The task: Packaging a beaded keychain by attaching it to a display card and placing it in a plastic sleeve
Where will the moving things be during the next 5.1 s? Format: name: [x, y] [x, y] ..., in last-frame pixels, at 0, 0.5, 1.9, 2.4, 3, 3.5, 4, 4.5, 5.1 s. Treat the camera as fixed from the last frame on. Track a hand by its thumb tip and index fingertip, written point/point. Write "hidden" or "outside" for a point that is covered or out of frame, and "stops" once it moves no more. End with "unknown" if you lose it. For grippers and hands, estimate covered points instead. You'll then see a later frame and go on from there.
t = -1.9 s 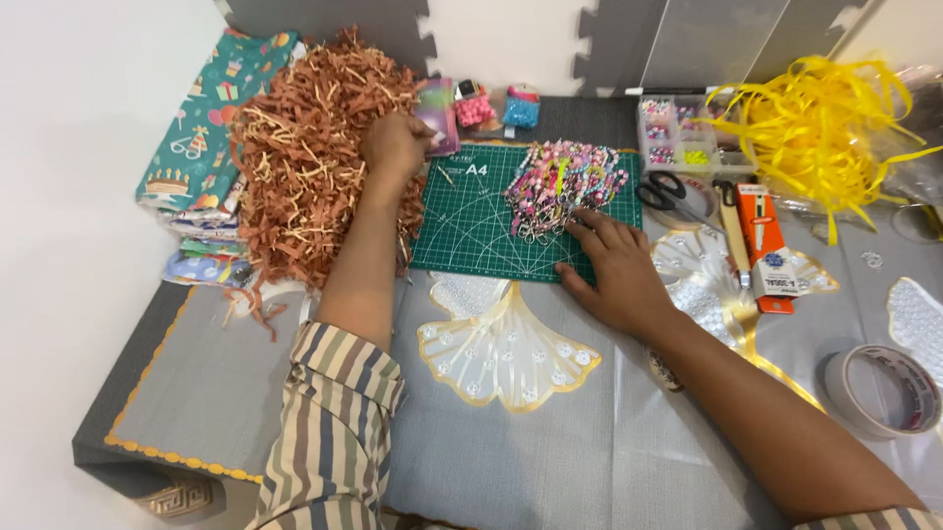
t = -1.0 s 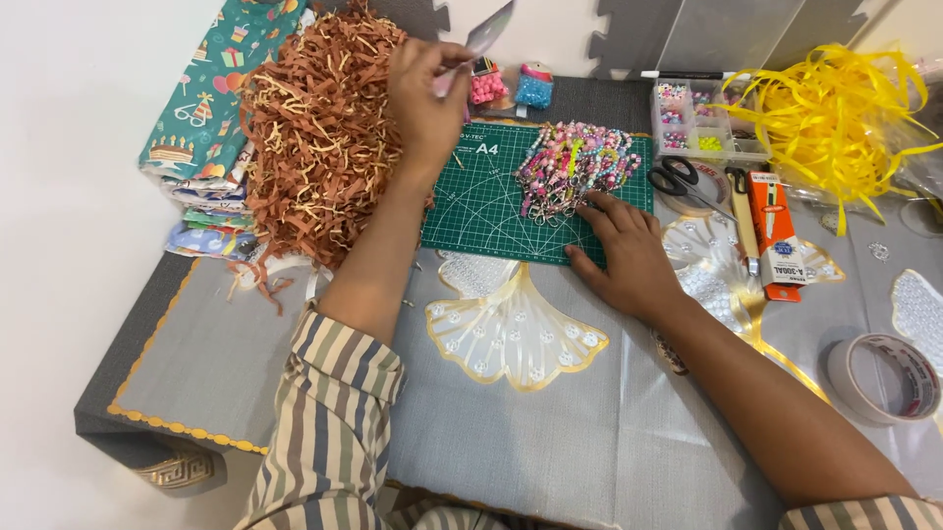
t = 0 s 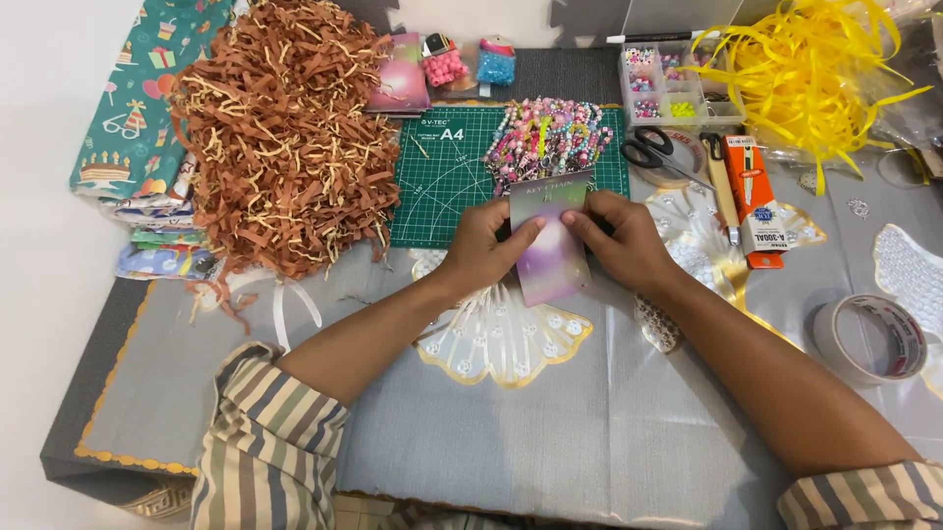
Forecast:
purple keychain display card: [551, 238] [540, 241] [549, 238] [562, 208] [545, 231] [556, 262] stops
left hand: [543, 221]/[533, 233] [528, 223]/[524, 238] [522, 221]/[525, 226] [528, 188]/[528, 207] [541, 193]/[542, 191] [552, 225]/[552, 227] [552, 225]/[552, 226] [541, 226]/[545, 189] [547, 229]/[532, 179]
right hand: [568, 216]/[581, 231] [559, 224]/[569, 224] [569, 224]/[571, 227] [591, 192]/[591, 199] [566, 223]/[572, 213] [560, 224]/[567, 226] stops

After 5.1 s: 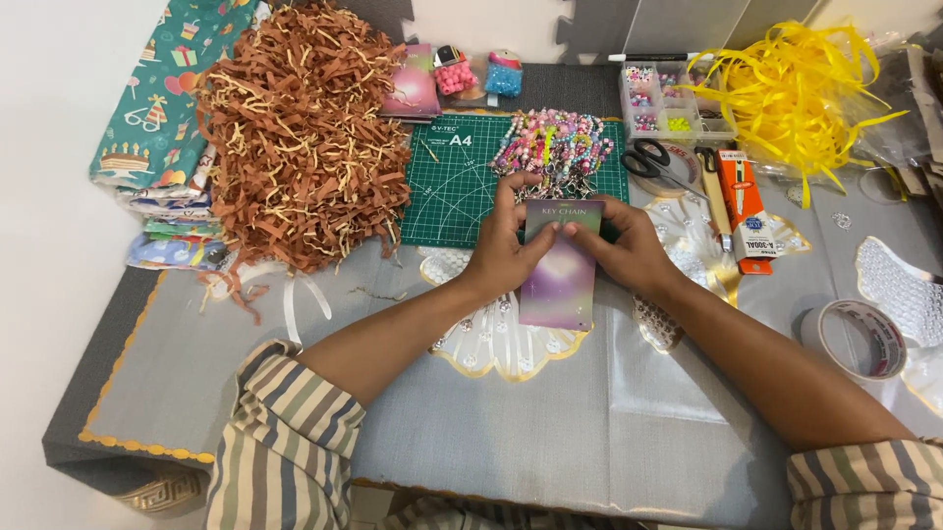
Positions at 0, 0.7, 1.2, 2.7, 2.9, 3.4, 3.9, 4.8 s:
purple keychain display card: [560, 264] [505, 216] [489, 212] [499, 219] [503, 220] [548, 230] [535, 242] [523, 233]
beaded keychain with metal clasp: hidden hidden hidden [587, 163] [584, 165] [607, 211] [561, 244] [532, 255]
left hand: [551, 227]/[538, 178] [486, 189]/[486, 180] [464, 180]/[458, 172] [480, 182]/[484, 172] [477, 184]/[485, 172] [527, 204]/[564, 188] [547, 206]/[549, 203] [526, 199]/[529, 199]
right hand: [564, 225]/[572, 230] [608, 187]/[576, 206] [599, 192]/[580, 202] [589, 169]/[592, 169] [603, 161]/[603, 162] [615, 160]/[618, 152] [553, 210]/[556, 200] [569, 217]/[565, 224]

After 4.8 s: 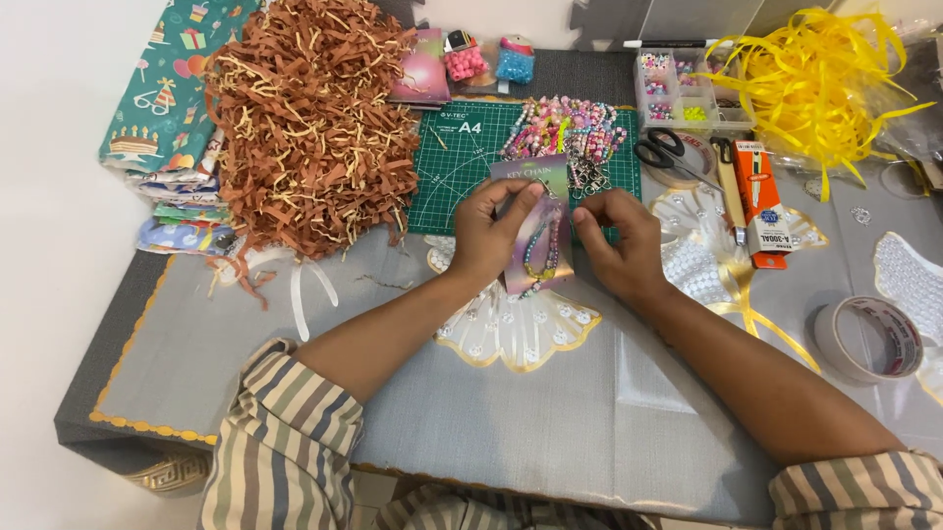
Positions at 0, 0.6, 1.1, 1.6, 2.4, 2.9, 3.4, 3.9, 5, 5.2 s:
purple keychain display card: [533, 224] [538, 235] [532, 240] [529, 241] [540, 240] [538, 241] [537, 243] [539, 240] [553, 235] [558, 241]
beaded keychain with metal clasp: [542, 246] [556, 262] [554, 266] [556, 268] [570, 263] [570, 266] [571, 269] [573, 269] [581, 261] [585, 263]
left hand: [538, 188]/[540, 189] [553, 207]/[553, 202] [546, 205]/[547, 208] [542, 204]/[544, 206] [547, 205]/[548, 204] [540, 205]/[545, 204] [541, 207]/[544, 207] [543, 207]/[548, 201] [540, 206]/[521, 148] [554, 210]/[566, 194]
right hand: [581, 208]/[577, 215] [570, 209]/[572, 204] [553, 224]/[558, 201] [547, 228]/[552, 203] [557, 228]/[564, 203] [558, 225]/[557, 205] [556, 222]/[558, 213] [560, 219]/[563, 210] [566, 214]/[572, 194] [567, 216]/[570, 192]

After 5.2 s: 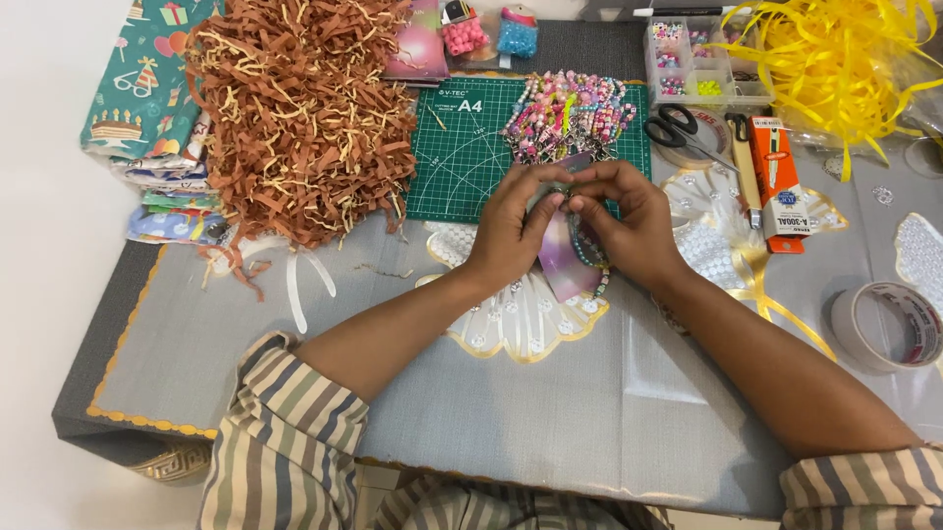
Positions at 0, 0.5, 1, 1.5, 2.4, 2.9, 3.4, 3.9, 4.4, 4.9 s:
purple keychain display card: [561, 228] [561, 231] [565, 238] [563, 237] [565, 224] [564, 226] [560, 226] [554, 212] [564, 202] [600, 169]
beaded keychain with metal clasp: [589, 250] [591, 258] [593, 267] [594, 267] [592, 254] [592, 257] [589, 259] [584, 235] [575, 236] [579, 189]
left hand: [557, 195]/[570, 178] [548, 184]/[548, 195] [548, 191]/[551, 205] [547, 190]/[549, 202] [547, 205]/[519, 151] [548, 204]/[520, 149] [543, 196]/[517, 148] [534, 176]/[503, 140] [588, 239]/[537, 143] [556, 229]/[556, 167]
right hand: [571, 201]/[575, 176] [561, 217]/[564, 195] [557, 219]/[557, 207] [554, 218]/[556, 206] [567, 210]/[576, 197] [566, 212]/[568, 199] [561, 215]/[562, 200] [610, 169]/[606, 155] [586, 186]/[603, 211] [640, 156]/[631, 170]

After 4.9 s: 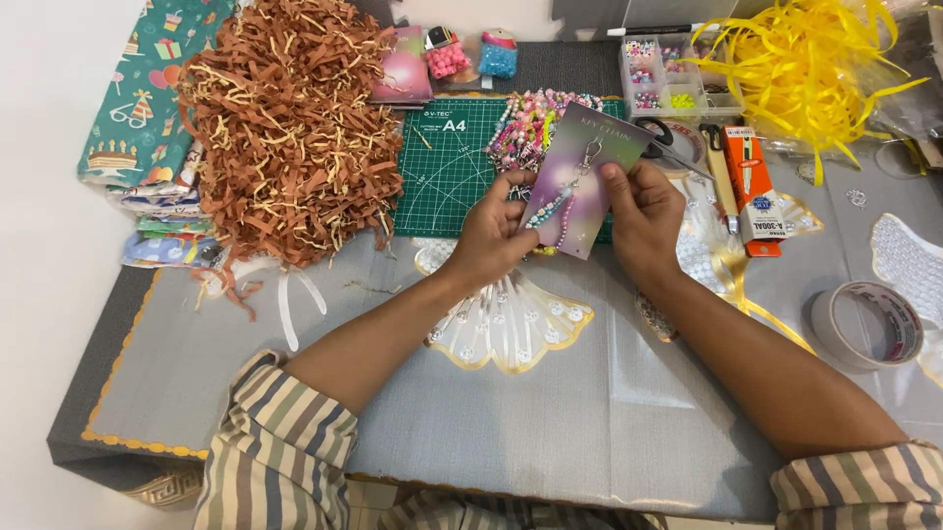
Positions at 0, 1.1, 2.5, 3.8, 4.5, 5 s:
purple keychain display card: [581, 180] [533, 223] [526, 235] [584, 212] [603, 207] [603, 199]
beaded keychain with metal clasp: [561, 200] [538, 253] [534, 264] [566, 245] [577, 235] [573, 227]
left hand: [541, 239]/[538, 180] [527, 184]/[523, 197] [501, 189]/[511, 201] [532, 173]/[542, 194] [566, 160]/[569, 164] [560, 166]/[567, 179]
right hand: [618, 166]/[611, 180] [530, 241]/[531, 207] [528, 231]/[528, 205] [613, 194]/[607, 199] [623, 210]/[625, 200] [633, 201]/[631, 203]

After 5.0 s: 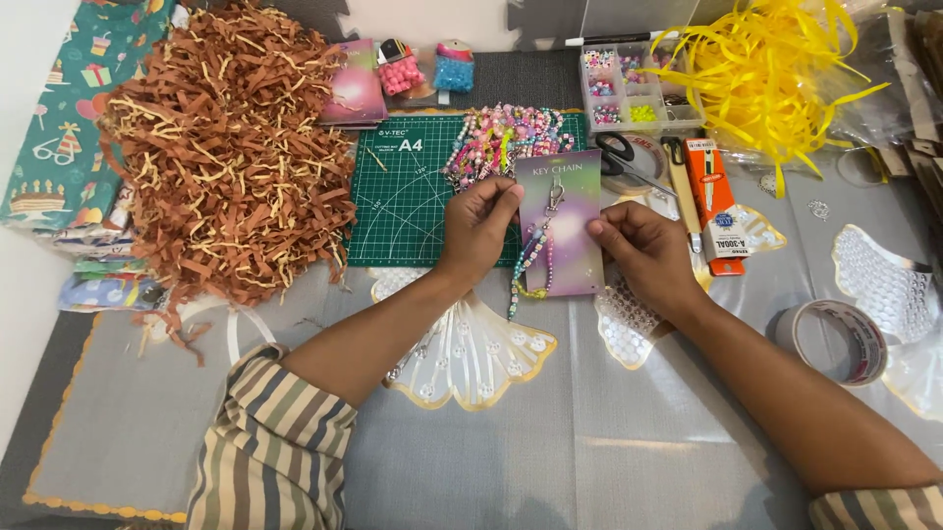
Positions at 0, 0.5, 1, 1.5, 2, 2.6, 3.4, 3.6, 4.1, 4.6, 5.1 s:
purple keychain display card: [561, 224] [501, 199] [504, 190] [514, 197] [545, 212] [614, 218] [606, 212] stops
beaded keychain with metal clasp: [535, 250] [486, 230] [483, 223] [492, 226] [504, 242] [555, 247] [554, 225] stops
bunch of beaded keychains: [507, 141] [507, 141] [507, 141] [507, 141] [507, 141] [507, 141] [489, 152] [449, 151] [407, 160] [420, 171] [429, 171]
black-handled scissors: [625, 162] [625, 162] [604, 180] [645, 176] [654, 180] stops
thin clear tape roll: [632, 162] [632, 162] [632, 162] [697, 161] [711, 174] stops
left hand: [517, 190]/[525, 202] [462, 174]/[476, 180] [460, 169]/[470, 176] [479, 178]/[480, 170] [506, 187]/[503, 163] [395, 133]/[393, 115] [482, 209]/[476, 150] [447, 214]/[439, 153] [410, 227]/[394, 163] [434, 179]/[428, 130] [433, 154]/[439, 139]
right hand: [594, 223]/[593, 224] [627, 198]/[636, 181] [612, 196]/[630, 185] [658, 196]/[681, 185] [582, 191]/[608, 153] [630, 210]/[658, 142] [476, 173]/[486, 133] [437, 177]/[449, 137] [398, 197]/[398, 144] [473, 163]/[452, 150] [477, 162]/[468, 155]

